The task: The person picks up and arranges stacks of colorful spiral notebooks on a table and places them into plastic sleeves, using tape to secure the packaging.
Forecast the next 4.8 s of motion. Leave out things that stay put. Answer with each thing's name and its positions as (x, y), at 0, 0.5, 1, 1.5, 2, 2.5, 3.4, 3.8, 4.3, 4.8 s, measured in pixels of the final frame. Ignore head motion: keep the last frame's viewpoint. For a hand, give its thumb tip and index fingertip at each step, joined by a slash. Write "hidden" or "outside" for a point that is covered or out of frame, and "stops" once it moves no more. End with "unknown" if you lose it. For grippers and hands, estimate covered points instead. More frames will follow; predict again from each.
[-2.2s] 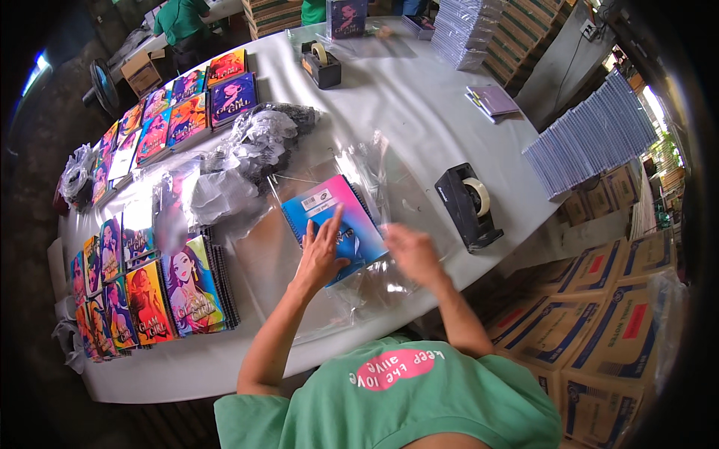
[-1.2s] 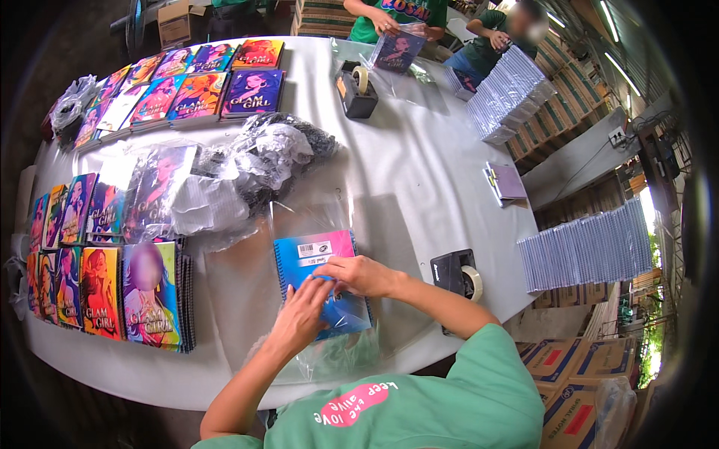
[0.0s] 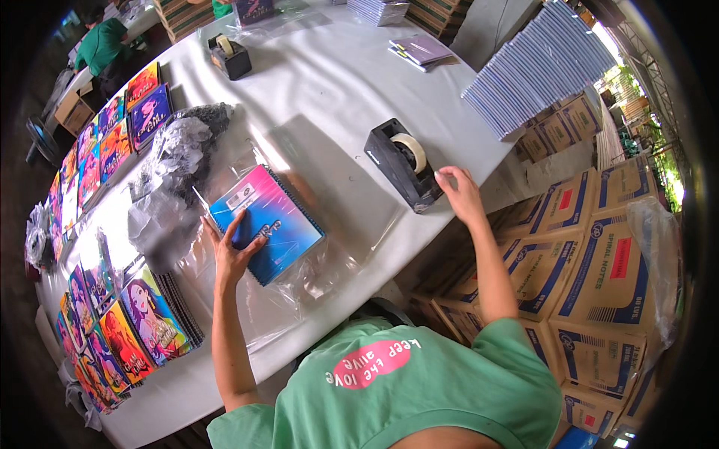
stack of spiral notebooks with blue-pink back cover: (267, 222) (266, 224) (269, 221) (271, 221) (274, 219) (271, 240) (254, 248) (255, 240) (262, 240) (263, 245)
clear plastic wrapping sheet: (270, 224) (269, 227) (270, 224) (274, 225) (276, 222) (271, 240) (261, 255) (264, 253) (270, 254) (272, 257)
left hand: (264, 242)/(241, 212) (263, 243)/(239, 213) (275, 237)/(247, 206) (275, 237)/(247, 205) (273, 235)/(216, 211) (282, 270)/(219, 256) (258, 303)/(255, 258) (268, 311)/(261, 244) (252, 310)/(257, 244) (256, 312)/(274, 256)
right hand: (437, 176)/(445, 172) (460, 193)/(458, 192) (262, 221)/(262, 221) (259, 225)/(268, 210) (296, 203)/(304, 168) (302, 257)/(294, 196) (305, 258)/(275, 222) (302, 283)/(264, 230) (432, 181)/(430, 185) (398, 190)/(391, 161)

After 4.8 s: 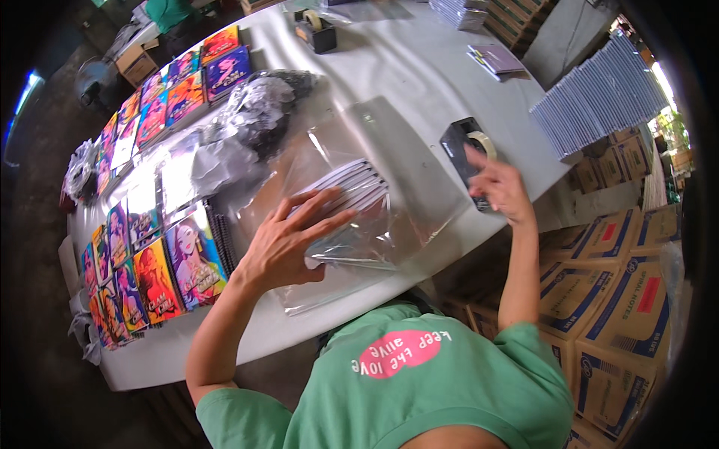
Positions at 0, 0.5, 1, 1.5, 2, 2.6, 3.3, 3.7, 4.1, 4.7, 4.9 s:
stack of spiral notebooks with blue-pink back cover: (343, 202) (333, 206) (326, 205) (335, 200) (333, 200) (336, 211) (337, 205) (332, 207) (333, 204) (349, 200) (332, 207)
clear plastic wrapping sheet: (348, 216) (344, 224) (326, 205) (335, 200) (333, 200) (335, 208) (337, 205) (332, 207) (333, 204) (349, 200) (332, 207)
left hand: (317, 268)/(353, 214) (317, 266)/(357, 215) (335, 231)/(318, 211) (342, 200)/(308, 180) (341, 216)/(325, 202) (317, 204)/(308, 193) (324, 233)/(336, 231) (317, 235)/(331, 230) (324, 235)/(337, 231) (353, 228)/(348, 168) (378, 204)/(367, 127)
right hand: (474, 179)/(469, 152) (343, 205)/(313, 139) (371, 209)/(365, 192) (369, 199)/(365, 190) (359, 197)/(356, 187) (329, 181)/(333, 177) (498, 180)/(500, 182) (516, 192)/(511, 200) (485, 183)/(475, 182) (343, 234)/(352, 249) (330, 304)/(327, 299)

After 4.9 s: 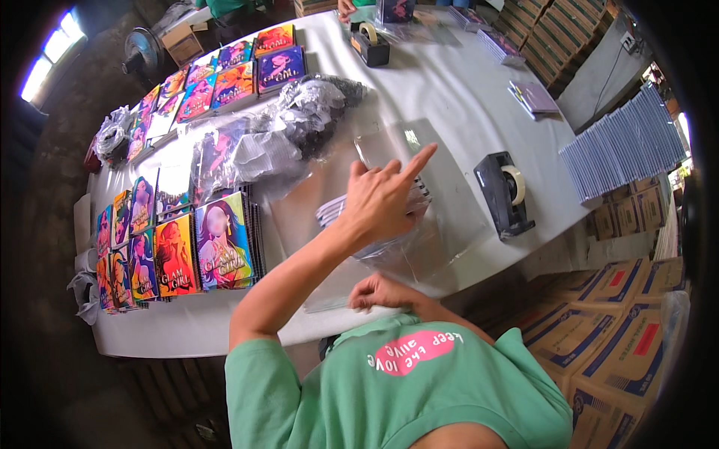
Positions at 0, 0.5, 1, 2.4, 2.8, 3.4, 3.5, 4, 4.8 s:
stack of spiral notebooks with blue-pink back cover: (376, 213) (372, 227) (380, 219) (388, 221) (386, 221) (386, 222) (389, 226) (375, 222) (376, 222)
clear plastic wrapping sheet: (376, 213) (372, 229) (384, 225) (391, 231) (390, 233) (390, 233) (392, 237) (375, 220) (376, 222)
left hand: (418, 218)/(421, 147) (360, 271)/(338, 234) (410, 229)/(379, 249) (342, 283)/(385, 230) (340, 283)/(391, 232) (347, 288)/(398, 235) (351, 287)/(402, 233) (429, 319)/(450, 294) (407, 265)/(429, 235)
right hand: (352, 306)/(349, 301) (408, 241)/(395, 183) (498, 207)/(491, 157) (415, 133)/(405, 116) (526, 212)/(519, 224) (455, 210)/(435, 155) (400, 215)/(378, 146) (405, 245)/(395, 242) (416, 230)/(384, 206)

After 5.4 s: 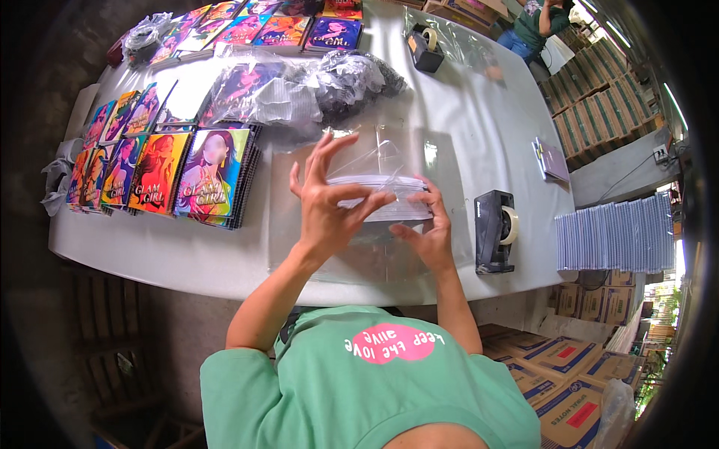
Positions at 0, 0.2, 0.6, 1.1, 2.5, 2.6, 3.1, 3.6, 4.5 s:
stack of spiral notebooks with blue-pink back cover: (376, 200) (376, 201) (380, 208) (378, 216) (378, 205) (382, 202) (383, 211) (438, 201) (564, 247)
clear plastic wrapping sheet: (376, 196) (376, 199) (382, 197) (378, 216) (378, 205) (382, 202) (383, 211) (438, 201) (564, 247)
left hand: (385, 216)/(375, 194) (386, 204)/(368, 174) (369, 184)/(361, 156) (367, 229)/(379, 178) (356, 231)/(359, 229) (358, 234)/(365, 231) (348, 239)/(359, 177) (388, 191)/(407, 181) (347, 236)/(335, 218)
right hand: (389, 240)/(410, 191) (384, 226)/(413, 171) (392, 190)/(391, 181) (390, 207)/(381, 201) (412, 233)/(389, 259) (384, 226)/(369, 256) (410, 254)/(409, 270) (520, 229)/(510, 199) (562, 189)/(567, 179)

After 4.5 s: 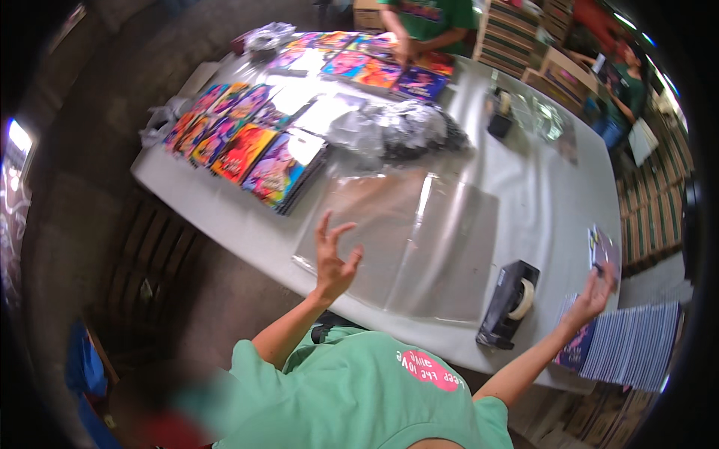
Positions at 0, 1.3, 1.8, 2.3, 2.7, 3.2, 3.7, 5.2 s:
bunch of assorted Glam Girl spiral notebooks: hidden (161, 167) (180, 172) (182, 180) (178, 177) (165, 184) (171, 181) (195, 161)
left hand: (362, 247)/(357, 226) (138, 183)/(156, 167) (163, 185)/(183, 171) (167, 191)/(180, 179) (162, 176)/(174, 169) (147, 199)/(157, 187) (152, 182)/(160, 181) (170, 165)/(185, 160)
right hand: (594, 275)/(603, 266) (234, 171)/(238, 160) (183, 147)/(178, 148) (216, 153)/(219, 134) (177, 154)/(170, 143) (195, 157)/(196, 141) (169, 135)/(166, 133) (199, 116)/(198, 112)

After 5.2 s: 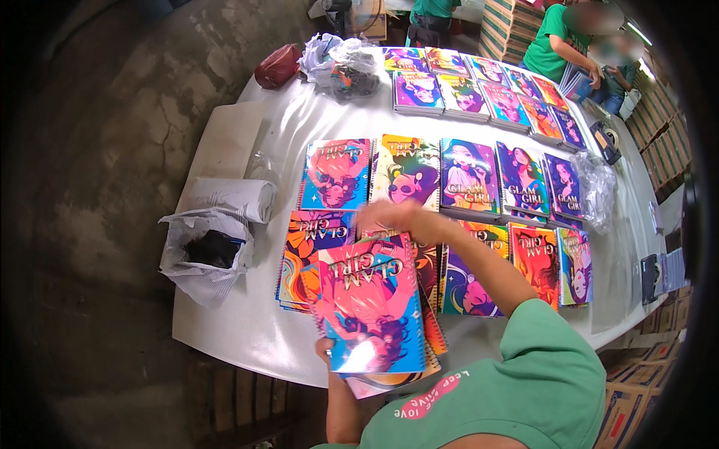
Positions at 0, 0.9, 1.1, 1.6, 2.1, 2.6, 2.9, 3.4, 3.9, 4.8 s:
bunch of assorted Glam Girl spiral notebooks: (373, 309) (430, 320) (436, 313) (473, 307) (511, 271) (501, 313) (509, 357) (607, 304) (628, 274) (616, 292)
left hand: (315, 338)/(333, 312) (369, 328)/(390, 299) (383, 318)/(407, 286) (409, 306)/(430, 280) (451, 285)/(466, 259) (474, 317)/(482, 291) (481, 312)/(491, 282) (566, 298)/(564, 276) (623, 289)/(608, 261) (617, 293)/(610, 276)
right hand: (381, 232)/(371, 222) (469, 208)/(466, 181) (485, 201)/(481, 188) (512, 212)/(506, 183) (545, 310)/(543, 293) (572, 210)/(571, 203) (624, 243)/(630, 234) (622, 312)/(633, 314) (632, 294)/(635, 263) (619, 290)/(622, 264)

